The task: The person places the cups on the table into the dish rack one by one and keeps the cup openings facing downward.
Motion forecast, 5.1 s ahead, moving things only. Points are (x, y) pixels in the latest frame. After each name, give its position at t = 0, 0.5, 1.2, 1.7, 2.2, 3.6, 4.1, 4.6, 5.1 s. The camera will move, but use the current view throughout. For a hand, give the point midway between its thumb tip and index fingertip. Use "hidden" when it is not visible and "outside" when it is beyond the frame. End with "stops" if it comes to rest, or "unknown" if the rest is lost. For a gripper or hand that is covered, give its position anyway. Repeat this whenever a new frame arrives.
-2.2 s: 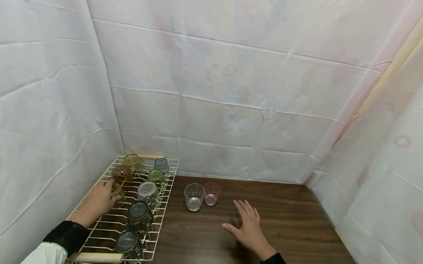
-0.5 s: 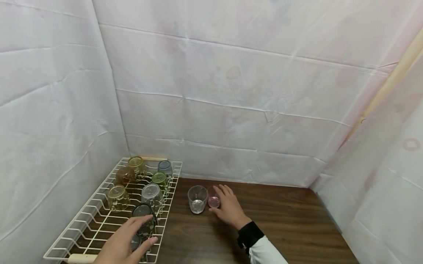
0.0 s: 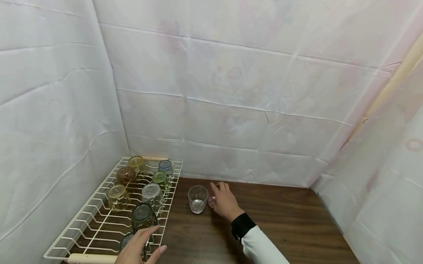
pink glass cup: (212, 199) (212, 199) (211, 199) (213, 199) (221, 195) (238, 207) (236, 209) (229, 211) (229, 210)
left hand: (162, 239) (158, 242) (159, 245) (158, 248) (161, 248) (165, 236) (197, 202) (223, 205) (230, 206)
right hand: (210, 193) (209, 194) (210, 194) (213, 196) (223, 193) (244, 207) (240, 208) (231, 213) (231, 211)

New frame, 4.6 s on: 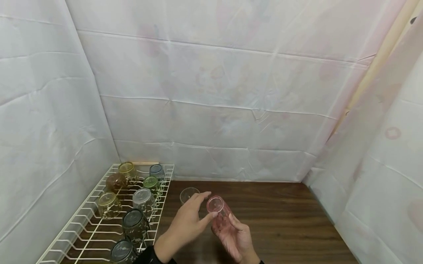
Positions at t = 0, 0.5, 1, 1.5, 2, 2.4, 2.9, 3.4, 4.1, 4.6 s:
pink glass cup: (219, 210) (218, 210) (217, 210) (209, 210) (177, 206) (132, 209) (94, 223) (97, 228) (97, 224) (99, 221)
left hand: (213, 205) (221, 205) (218, 206) (209, 206) (179, 202) (131, 205) (93, 216) (93, 224) (93, 221) (94, 219)
right hand: (222, 212) (222, 211) (221, 211) (216, 209) (217, 206) (225, 208) (234, 209) (236, 210) (236, 215) (232, 215)

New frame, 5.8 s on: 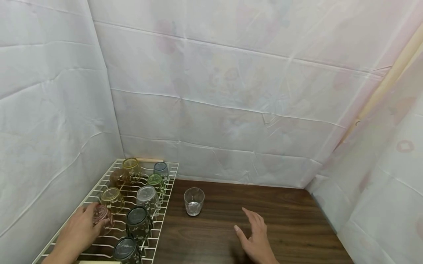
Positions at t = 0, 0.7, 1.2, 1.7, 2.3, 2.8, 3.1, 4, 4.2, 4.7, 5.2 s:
clear glass tumbler: (194, 202) (194, 202) (194, 202) (194, 202) (190, 199) (190, 199) (190, 199) (212, 205) (218, 205) (223, 211) (221, 212)
left hand: (97, 214) (100, 210) (112, 216) (130, 222) (135, 224) (135, 225) (135, 226) (138, 226) (138, 227) (145, 228) (156, 231)
right hand: (237, 219) (225, 218) (205, 206) (187, 201) (184, 199) (184, 198) (184, 200) (218, 197) (227, 198) (230, 205) (228, 206)

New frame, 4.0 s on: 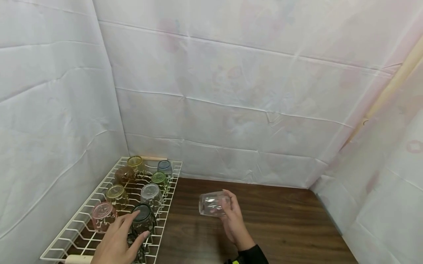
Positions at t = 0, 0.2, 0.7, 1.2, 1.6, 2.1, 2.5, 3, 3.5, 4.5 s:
clear glass tumbler: (214, 204) (221, 204) (225, 210) (223, 211) (220, 213) (211, 219) (208, 221) (204, 221) (175, 215) (86, 232)
left hand: (142, 223) (142, 225) (148, 225) (159, 228) (191, 228) (207, 214) (204, 215) (200, 217) (169, 210) (75, 224)
right hand: (221, 196) (230, 197) (233, 204) (230, 205) (226, 206) (216, 209) (213, 211) (209, 211) (220, 205) (258, 200)

